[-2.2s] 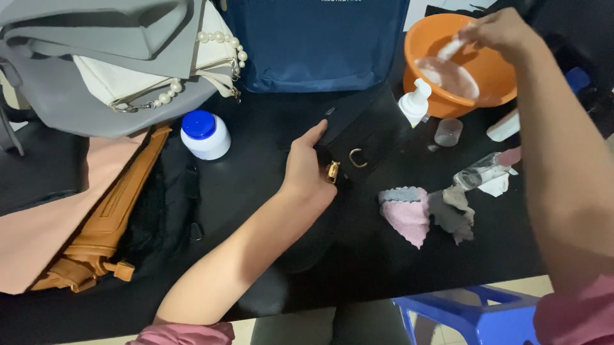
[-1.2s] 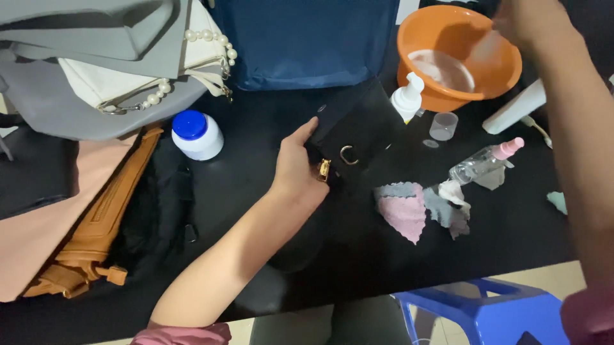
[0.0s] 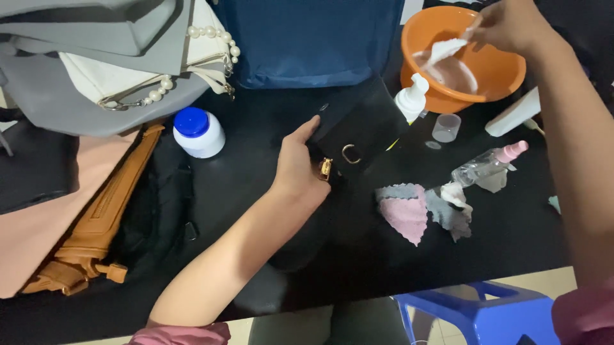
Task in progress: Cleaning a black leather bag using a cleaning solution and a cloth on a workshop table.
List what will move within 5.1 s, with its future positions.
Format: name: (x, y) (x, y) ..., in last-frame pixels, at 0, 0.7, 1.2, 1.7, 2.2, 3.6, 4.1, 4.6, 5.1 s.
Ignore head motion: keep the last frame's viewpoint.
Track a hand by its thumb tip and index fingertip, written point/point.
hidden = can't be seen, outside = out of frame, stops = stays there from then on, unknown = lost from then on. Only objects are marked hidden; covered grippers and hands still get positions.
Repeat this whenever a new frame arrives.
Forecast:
black leather bag with gold clasp: (355, 135) (356, 134) (356, 134) (357, 134) (357, 132) (357, 120) (360, 141) (357, 131) (359, 120)
small wet white wipe: (444, 51) (433, 64) (427, 64) (427, 64) (432, 80) stops
pink and grey cloth: (403, 210) (403, 210) (403, 210) (403, 210) (403, 210) (362, 148) (402, 108) (342, 172) (355, 161)
left hand: (318, 117)/(334, 113) (318, 117)/(338, 112) (318, 117)/(334, 113) (320, 117)/(339, 112) (319, 114)/(338, 110) (334, 113)/(350, 126) (330, 112)/(343, 122) (323, 108)/(340, 116) (321, 107)/(338, 121)
right hand: (463, 37)/(469, 39) (431, 47)/(434, 67) (420, 64)/(427, 74) (432, 86)/(424, 53) unknown

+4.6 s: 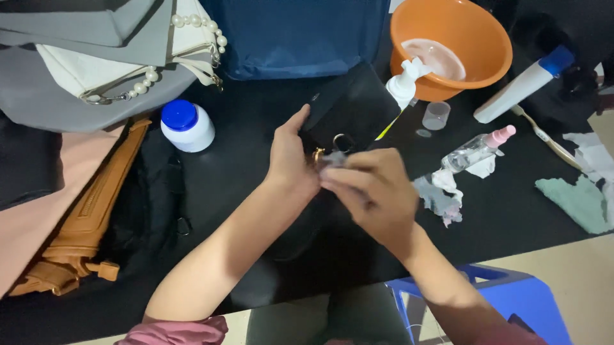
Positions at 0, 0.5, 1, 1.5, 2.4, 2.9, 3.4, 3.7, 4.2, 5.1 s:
black leather bag with gold clasp: (348, 122) (349, 110) (355, 127) (375, 150) (369, 148) (370, 150) (356, 148) (347, 150) (359, 153) (361, 150)
pink and grey cloth: (334, 163) (346, 151) (371, 155) (460, 110) (418, 114) (423, 105) (380, 120) (365, 141) (413, 148) (398, 121)
left hand: (313, 99)/(330, 107) (311, 98)/(329, 112) (321, 100)/(336, 114) (339, 120)/(363, 126) (337, 118)/(353, 131) (339, 118)/(355, 130) (335, 118)/(352, 129) (339, 117)/(356, 129) (337, 127)/(358, 129) (342, 122)/(356, 132)
right hand: (328, 174)/(335, 172) (325, 129)/(332, 127) (365, 152)/(364, 155) (472, 91)/(481, 82) (378, 113)/(387, 124) (450, 111)/(452, 97) (383, 142)/(395, 99) (377, 162)/(370, 124) (436, 124)/(411, 124) (387, 153)/(393, 118)

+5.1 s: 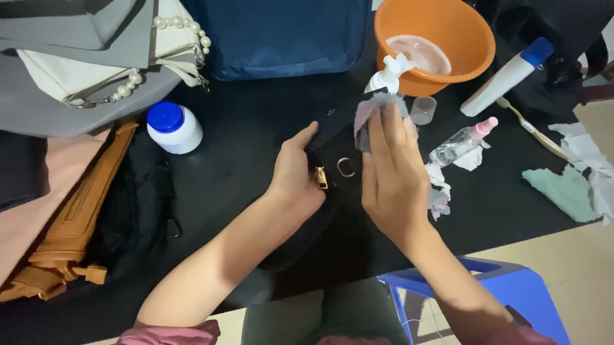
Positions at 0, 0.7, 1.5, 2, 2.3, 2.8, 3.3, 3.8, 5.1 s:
black leather bag with gold clasp: (342, 147) (347, 146) (315, 117) (313, 116) (309, 116) (318, 126) (307, 140) (312, 145) (311, 156)
pink and grey cloth: (374, 117) (414, 156) (382, 196) (379, 196) (383, 189) (390, 198) stops
foam pump bottle with yellow label: (383, 82) (383, 82) (383, 82) (383, 82) (383, 82) (383, 82) (391, 96) (430, 162) (417, 131)
left hand: (322, 120)/(337, 129) (320, 119)/(339, 125) (283, 84)/(306, 95) (282, 87)/(305, 96) (272, 96)/(298, 95) (281, 116)/(306, 109) (272, 141)/(289, 129) (281, 146)/(299, 143) (282, 152)/(297, 156)
right hand: (367, 149)/(371, 114) (451, 144)/(438, 138) (392, 172)/(370, 173) (394, 180)/(383, 160) (358, 215)/(371, 171) (496, 181)/(494, 157) (359, 105)/(415, 54) (386, 171)/(410, 83) (383, 127)/(400, 66)

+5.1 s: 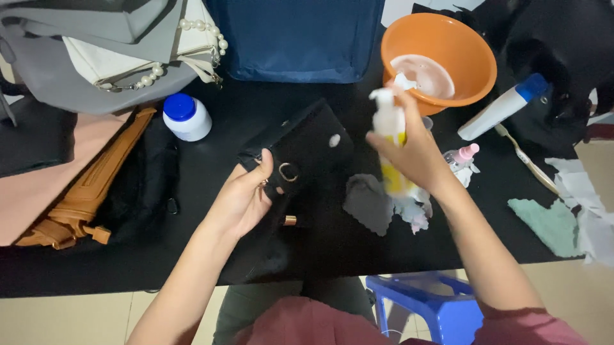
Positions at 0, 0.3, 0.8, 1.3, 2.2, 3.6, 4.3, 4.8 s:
black leather bag with gold clasp: (297, 153) (299, 154) (301, 164) (300, 162) (291, 165) (310, 128) (303, 130) (301, 136)
foam pump bottle with yellow label: (391, 144) (385, 118) (392, 123) stops
white tissue: (574, 182) (574, 182) (574, 182) (553, 165) (311, 141) (345, 93) (348, 108) (362, 191)
left hand: (272, 147)/(286, 153) (273, 148)/(286, 154) (272, 160)/(291, 150) (273, 154)/(293, 156) (282, 158)/(293, 148) (286, 91)/(273, 121) (274, 100)/(275, 127) (266, 114)/(286, 126)
right hand: (367, 137)/(389, 84) (364, 118)/(414, 72) (512, 187)/(506, 180) (540, 163)/(551, 167) (317, 139)/(308, 145) (354, 85)/(332, 94) (352, 114)/(349, 112) (371, 192)/(372, 189)

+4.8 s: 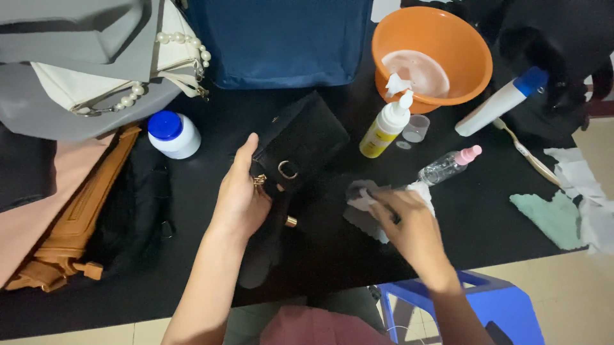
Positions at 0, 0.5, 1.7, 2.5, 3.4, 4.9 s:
foam pump bottle with yellow label: (387, 127) (387, 127) (359, 182) (395, 131) (384, 138) (384, 138)
white tissue: (362, 199) (365, 177) (365, 177) (365, 177) (315, 148) (299, 178)
right hand: (371, 201)/(372, 197) (394, 201)/(387, 188) (334, 170)/(341, 123) (375, 127)/(439, 91) (325, 142)/(322, 135) (309, 211)/(295, 188)

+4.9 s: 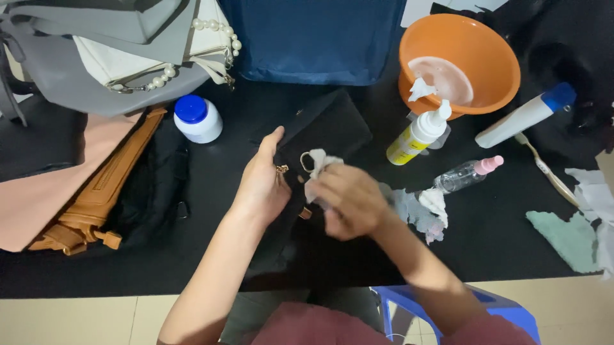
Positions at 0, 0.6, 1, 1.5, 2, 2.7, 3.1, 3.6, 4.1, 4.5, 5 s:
black leather bag with gold clasp: (319, 136) (298, 147) (305, 152) (322, 116) (304, 145) (317, 147) (318, 147) (312, 146) (302, 147) (298, 152) (321, 126)
white tissue: (319, 172) (321, 147) (331, 132) (298, 166) (330, 155) (355, 132) (354, 135) (342, 150) (329, 145) (323, 144) (311, 170)
left hand: (288, 125)/(300, 136) (288, 127)/(297, 137) (291, 132)/(297, 142) (287, 131)/(293, 142) (289, 128)/(295, 138) (289, 130)/(302, 141) (291, 129)/(301, 141) (290, 131)/(300, 141) (291, 133)/(303, 144) (292, 130)/(299, 144) (303, 121)/(277, 150)
right hand: (327, 206)/(315, 182) (339, 146)/(327, 130) (343, 126)/(335, 126) (307, 156)/(298, 159) (339, 143)/(331, 139) (360, 121)/(358, 119) (355, 120)/(355, 120) (342, 135)/(348, 136) (332, 126)/(336, 128) (326, 126)/(326, 132) (315, 154)/(311, 162)

